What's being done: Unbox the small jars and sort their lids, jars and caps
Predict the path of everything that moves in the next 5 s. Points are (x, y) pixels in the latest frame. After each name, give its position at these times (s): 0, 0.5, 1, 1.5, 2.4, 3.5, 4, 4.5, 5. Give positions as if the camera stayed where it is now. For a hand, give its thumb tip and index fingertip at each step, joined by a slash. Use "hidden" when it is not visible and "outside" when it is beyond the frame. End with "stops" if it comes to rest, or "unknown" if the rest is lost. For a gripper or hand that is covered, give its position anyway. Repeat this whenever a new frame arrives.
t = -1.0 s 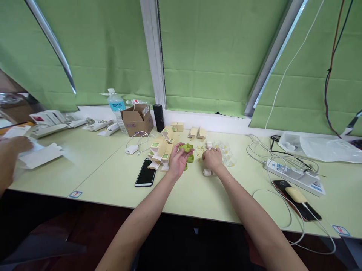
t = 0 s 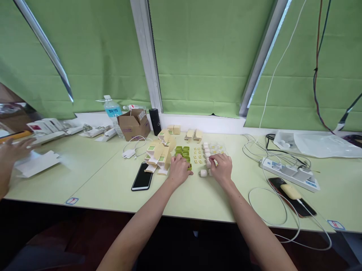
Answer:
small cream cardboard box: (177, 130) (177, 130) (177, 130) (177, 130) (178, 130) (187, 124) (194, 178) (194, 182) (194, 153)
left hand: (196, 171)/(190, 173) (197, 172)/(189, 172) (174, 149)/(174, 156) (166, 141)/(164, 147) (176, 130)/(176, 125) (187, 129)/(186, 122) (192, 184)/(196, 168) (198, 188)/(191, 176) (192, 158)/(194, 145)
right hand: (212, 159)/(209, 160) (213, 159)/(209, 160) (216, 157)/(213, 158) (213, 185)/(214, 189) (214, 193)/(212, 195) (216, 189)/(213, 188) (209, 175)/(206, 170) (204, 176)/(201, 172) (199, 154)/(198, 145)

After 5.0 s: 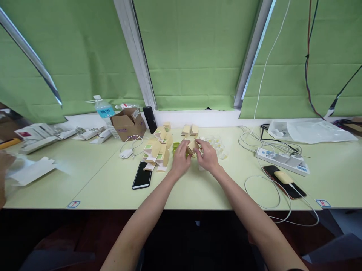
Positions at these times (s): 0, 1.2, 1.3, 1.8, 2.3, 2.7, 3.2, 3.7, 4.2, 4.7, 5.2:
small cream cardboard box: (191, 148) (194, 151) (194, 151) (193, 151) (196, 151) (196, 148) (194, 150) (188, 146) (189, 171) stops
green square lid: hidden hidden hidden hidden hidden hidden hidden (211, 144) (205, 148) (202, 149) (204, 171)
small clear jar: hidden hidden hidden hidden hidden hidden hidden (207, 145) (201, 149) (199, 151) (203, 176)
left hand: (190, 153)/(190, 141) (188, 156)/(194, 146) (188, 156)/(194, 146) (190, 158)/(189, 147) (191, 158)/(193, 148) (190, 157)/(191, 145) (190, 158)/(197, 148) (186, 155)/(183, 140) (193, 180)/(184, 165) (182, 149)/(183, 143) (185, 177)/(189, 159)
right hand: (196, 149)/(194, 140) (197, 156)/(197, 141) (197, 156)/(197, 142) (205, 149)/(208, 141) (209, 152)/(200, 149) (202, 152)/(200, 153) (198, 152)/(198, 155) (217, 141)/(217, 145) (210, 143)/(211, 147) (206, 142)/(208, 147) (207, 167)/(207, 171)

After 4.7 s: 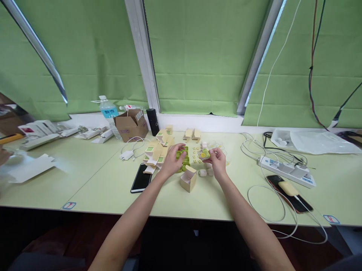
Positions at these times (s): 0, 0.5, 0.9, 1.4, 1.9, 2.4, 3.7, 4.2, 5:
small cream cardboard box: (188, 179) (189, 178) (181, 144) (190, 147) (190, 148) (194, 153) (200, 146) (197, 147) (197, 148)
green square lid: (205, 154) (206, 178) (192, 178) stops
small clear jar: (202, 157) (205, 183) (191, 183) stops
left hand: (185, 154)/(185, 147) (186, 183)/(191, 164) (180, 144)/(177, 137) (188, 144)/(180, 140) (183, 144)/(184, 142) (188, 146)/(191, 144) (197, 158)/(195, 144) (195, 160)/(194, 147) (194, 159)/(192, 148)
right hand: (210, 148)/(211, 153) (209, 174)/(209, 177) (194, 174)/(193, 176) (197, 152)/(200, 147) (202, 151)/(200, 146) (199, 153)/(195, 149) (203, 150)/(201, 146) (200, 152)/(201, 149) (200, 152)/(201, 148)

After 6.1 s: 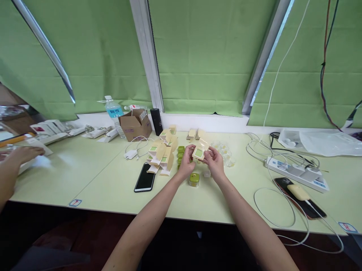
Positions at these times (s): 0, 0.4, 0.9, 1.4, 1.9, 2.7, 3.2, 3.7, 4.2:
small cream cardboard box: (201, 149) (203, 148) (205, 148) (204, 149) (203, 146) (204, 150) (207, 157) (200, 154) (204, 149)
left hand: (199, 162)/(196, 148) (201, 156)/(197, 148) (199, 163)/(200, 147) (199, 156)/(199, 148) (194, 157)/(200, 155) (196, 156)/(197, 155) (199, 153)/(196, 152) (197, 153)/(192, 159) (199, 153)/(195, 159)
right hand: (204, 151)/(205, 148) (206, 151)/(206, 148) (209, 149)/(206, 149) (209, 148)/(203, 150) (209, 148)/(203, 150) (206, 151)/(204, 151) (205, 153)/(205, 151) (202, 155)/(201, 154) (206, 151)/(206, 154)

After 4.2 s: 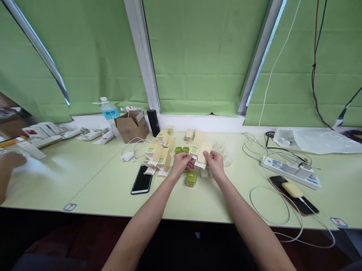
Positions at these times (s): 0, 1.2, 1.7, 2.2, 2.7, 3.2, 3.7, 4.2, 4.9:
small cream cardboard box: (200, 150) (195, 132) stops
green square lid: (191, 178) (191, 178) (191, 178) (191, 179) (190, 178) (223, 151) (237, 151) (218, 152) (189, 154)
small clear jar: (191, 184) (191, 184) (191, 184) (191, 184) (190, 184) (195, 170) (208, 170) (222, 169) hidden
white cylindrical cap: hidden hidden hidden hidden hidden (218, 154) (232, 151) (214, 154) (194, 155)
left hand: (195, 153)/(192, 160) (185, 148)/(184, 153) (187, 150)/(185, 151) (186, 157)/(188, 154) (193, 185)/(190, 179) (200, 175)/(197, 167) (223, 173)/(220, 164) (208, 160)/(206, 147) (198, 158)/(193, 150)
right hand: (202, 151)/(203, 155) (198, 136)/(198, 134) (205, 142)/(205, 141) (191, 177)/(191, 177) (193, 175)/(192, 178) (226, 147)/(227, 151) (243, 146)/(242, 150) (220, 147)/(221, 150) (204, 155)/(203, 151)

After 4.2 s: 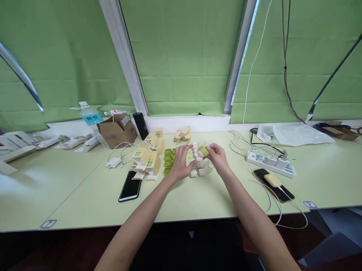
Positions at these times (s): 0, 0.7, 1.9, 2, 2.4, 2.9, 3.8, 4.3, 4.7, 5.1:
green square lid: (204, 151) (177, 156) (181, 157) (181, 157) (181, 157) (182, 156) (175, 152) (176, 152) (185, 157) (186, 160)
white cylindrical cap: (200, 154) (181, 156) (184, 158) (184, 158) (184, 160) (188, 155) (183, 176) stops
left hand: (196, 161)/(193, 147) (186, 159)/(182, 152) (184, 159)/(185, 152) (183, 159)/(185, 152) (182, 159)/(184, 154) (185, 161)/(183, 152) (177, 156)/(173, 147) (178, 156)/(174, 148) (187, 163)/(184, 153) (180, 155)/(183, 161)
right hand: (206, 146)/(207, 150) (192, 156)/(191, 152) (187, 162)/(184, 154) (187, 162)/(183, 154) (186, 162)/(182, 155) (191, 157)/(190, 151) (186, 178)/(183, 171) (193, 160)/(190, 161) (190, 163)/(185, 151) (188, 163)/(186, 154)

